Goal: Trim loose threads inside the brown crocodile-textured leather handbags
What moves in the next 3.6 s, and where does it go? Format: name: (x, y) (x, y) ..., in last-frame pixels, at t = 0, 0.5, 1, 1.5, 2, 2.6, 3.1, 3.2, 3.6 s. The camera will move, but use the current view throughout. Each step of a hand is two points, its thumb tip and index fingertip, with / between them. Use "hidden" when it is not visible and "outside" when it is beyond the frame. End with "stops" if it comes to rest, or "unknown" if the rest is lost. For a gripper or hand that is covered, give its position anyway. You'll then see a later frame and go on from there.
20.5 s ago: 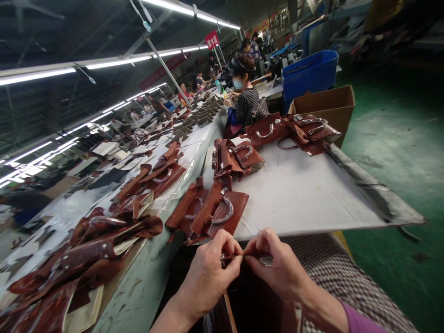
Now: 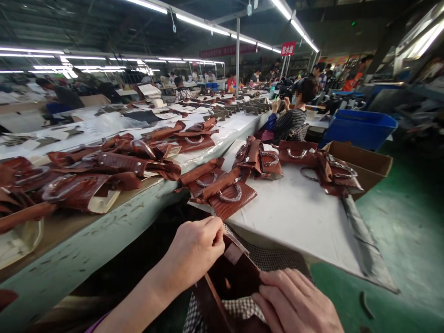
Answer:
brown crocodile-textured leather handbag: (232, 287) (241, 276) (233, 270) (236, 268) (235, 269) (241, 277) (253, 290) stops
left hand: (214, 235)/(218, 243) (221, 230)/(222, 240) (222, 237)/(224, 245) (222, 235)/(222, 245) (228, 238)/(230, 237) (237, 242)/(232, 254) (234, 249)/(233, 263) (236, 249)/(234, 263) (241, 258)/(237, 273)
right hand: (267, 287)/(260, 294) (265, 274)/(255, 249) (253, 249)/(247, 250) (250, 244)/(247, 245) (248, 247)/(242, 246) (247, 248)/(243, 246) (260, 283)/(250, 256) (263, 280)/(252, 256) (262, 269)/(250, 255)

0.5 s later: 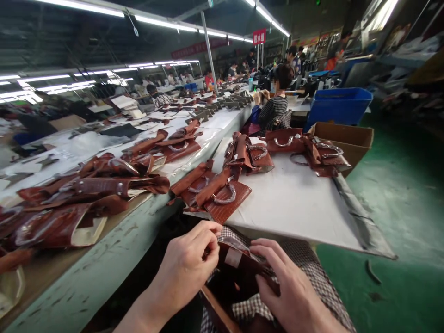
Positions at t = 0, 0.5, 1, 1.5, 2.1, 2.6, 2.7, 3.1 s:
brown crocodile-textured leather handbag: (239, 287) (232, 281) (234, 278) (234, 279) (241, 286) (254, 298) (256, 301) (257, 298)
left hand: (211, 243)/(214, 255) (214, 249)/(216, 260) (214, 248)/(213, 260) (222, 248)/(223, 248) (232, 251)/(228, 265) (229, 259)/(229, 275) (231, 259)/(230, 275) (237, 268)/(234, 285)
right hand: (266, 276)/(252, 253) (251, 252)/(246, 254) (248, 247)/(245, 249) (246, 251)/(241, 251) (245, 253)/(241, 251) (262, 288)/(248, 260) (265, 283)/(251, 260) (263, 272)/(249, 260)

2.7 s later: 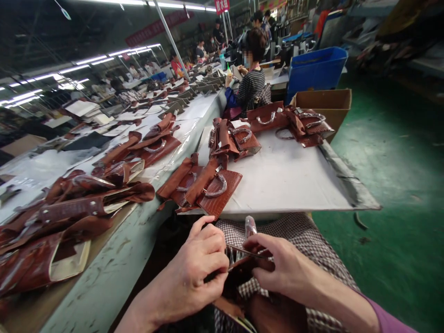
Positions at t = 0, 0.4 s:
left hand: (223, 260)/(223, 280) (230, 270)/(228, 290)
right hand: (263, 273)/(246, 253) (260, 262)/(244, 253)

